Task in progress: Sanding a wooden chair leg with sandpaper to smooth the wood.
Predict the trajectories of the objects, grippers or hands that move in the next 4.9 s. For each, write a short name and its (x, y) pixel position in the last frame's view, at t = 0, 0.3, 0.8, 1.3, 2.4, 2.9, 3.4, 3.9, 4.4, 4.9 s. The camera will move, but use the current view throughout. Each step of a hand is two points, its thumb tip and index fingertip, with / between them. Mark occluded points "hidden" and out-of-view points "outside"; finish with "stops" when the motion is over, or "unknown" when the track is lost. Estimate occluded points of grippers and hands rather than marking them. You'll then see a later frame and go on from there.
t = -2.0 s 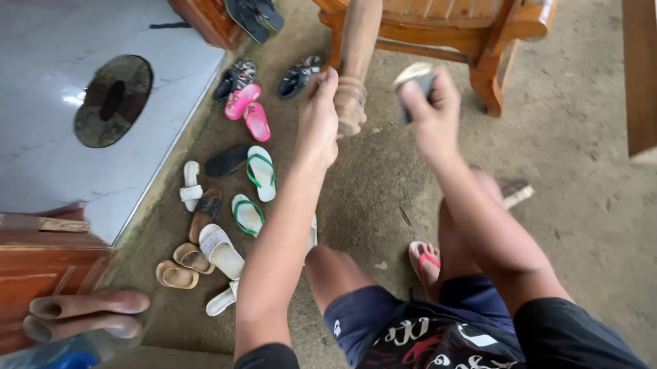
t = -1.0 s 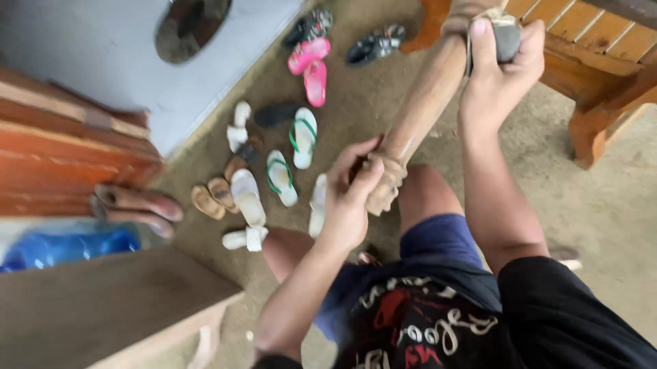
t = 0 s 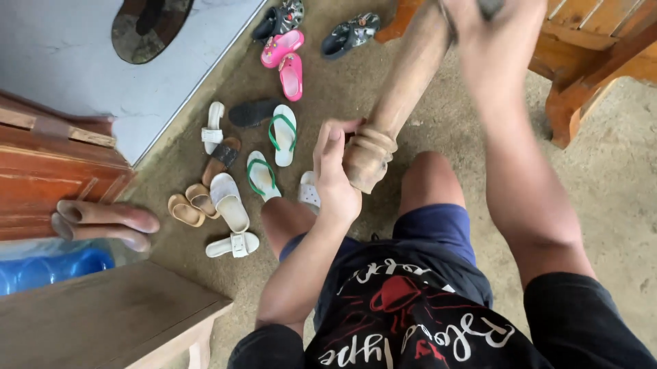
folded gray sandpaper: (454, 50) (438, 73) (404, 126) (457, 133) (392, 155) (401, 165) (418, 178) (384, 147) (388, 192) (353, 128)
left hand: (334, 128)/(360, 127) (335, 130)/(365, 132) (327, 123)/(361, 128) (323, 119)/(355, 124) (307, 121)/(354, 120) (297, 122)/(356, 118) (303, 123)/(367, 125) (304, 124)/(363, 119) (301, 121)/(364, 120) (308, 118)/(353, 117)

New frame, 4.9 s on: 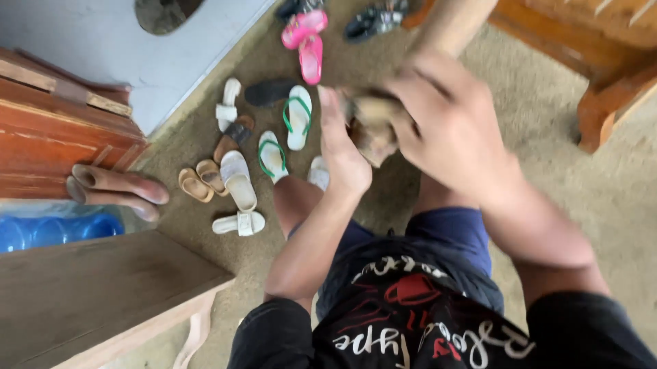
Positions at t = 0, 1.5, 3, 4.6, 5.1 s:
turned wooden chair leg: (454, 23) (460, 17) (462, 33) (455, 23) (462, 23)
folded gray sandpaper: (372, 109) (441, 127) (436, 142) (434, 105) (477, 59)
left hand: (324, 96)/(373, 100) (315, 95)/(375, 103) (329, 94)/(388, 103) (326, 98)/(371, 102) (334, 94)/(379, 102)
right hand: (393, 99)/(387, 91) (425, 122)/(450, 132) (434, 126)/(427, 124) (460, 58)/(463, 81) (472, 55)/(481, 71)

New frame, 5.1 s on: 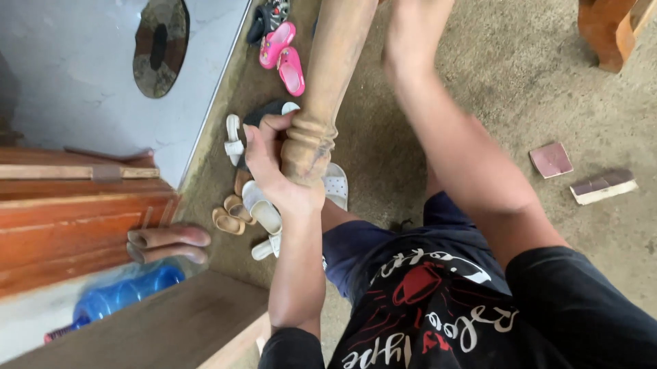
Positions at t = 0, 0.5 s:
folded gray sandpaper: (370, 56) outside
right hand: (359, 56)/(376, 66) (366, 23)/(376, 18)

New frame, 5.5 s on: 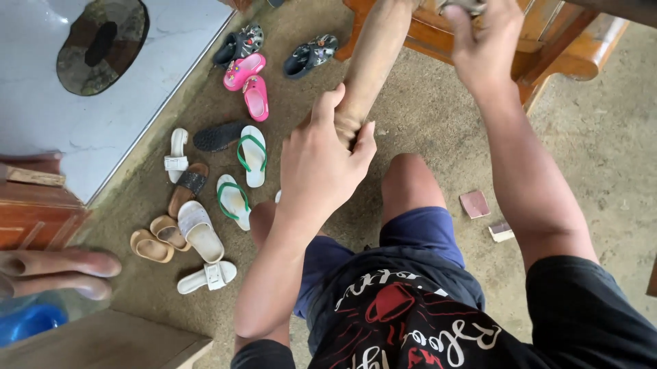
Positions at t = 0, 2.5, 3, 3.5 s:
turned wooden chair leg: (383, 36) (384, 34) (397, 27) (401, 26)
folded gray sandpaper: (464, 7) (446, 21) (436, 5) outside
left hand: (368, 127)/(343, 94) (368, 123)/(343, 88) (371, 118)/(350, 80) (373, 117)/(353, 80)
right hand: outside/(462, 7) (442, 14)/(444, 19) unknown

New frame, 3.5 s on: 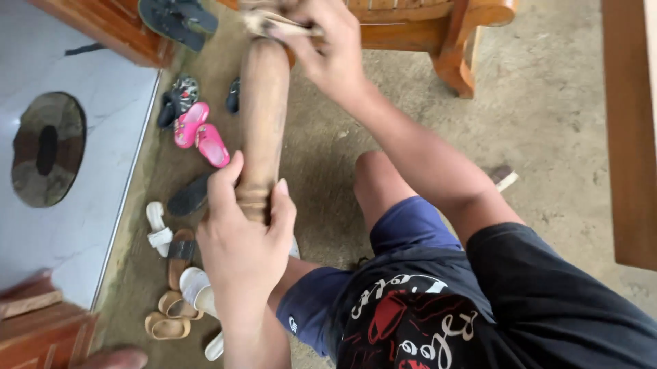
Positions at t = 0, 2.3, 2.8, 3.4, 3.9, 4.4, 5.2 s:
turned wooden chair leg: (265, 87) (212, 71) (221, 80) (247, 73) (250, 81) (242, 73) (232, 95)
folded gray sandpaper: (282, 26) hidden hidden (302, 56) (250, 32) (317, 32) (278, 83)
left hand: (278, 185)/(241, 158) (255, 172)/(215, 145) (258, 176)/(219, 150) (266, 174)/(228, 150) (269, 172)/(231, 149) (266, 172)/(226, 150) (270, 180)/(230, 159)

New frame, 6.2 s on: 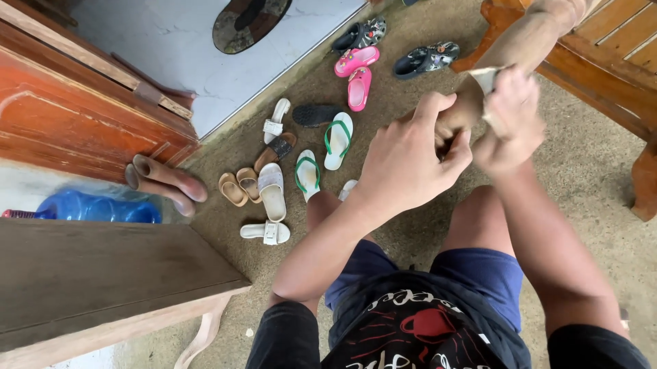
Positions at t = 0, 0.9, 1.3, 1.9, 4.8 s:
turned wooden chair leg: (518, 49) (504, 69) (508, 75) (529, 54) (533, 51)
folded gray sandpaper: (491, 90) (523, 63) (531, 55) (632, 59) hidden
left hand: (464, 142)/(449, 109) (459, 142)/(449, 110) (457, 138)/(450, 108) (446, 129)/(442, 107) (452, 125)/(448, 102)
right hand: (507, 109)/(514, 74) (517, 97)/(530, 70) (506, 116)/(510, 73) (603, 63)/(621, 48) unknown

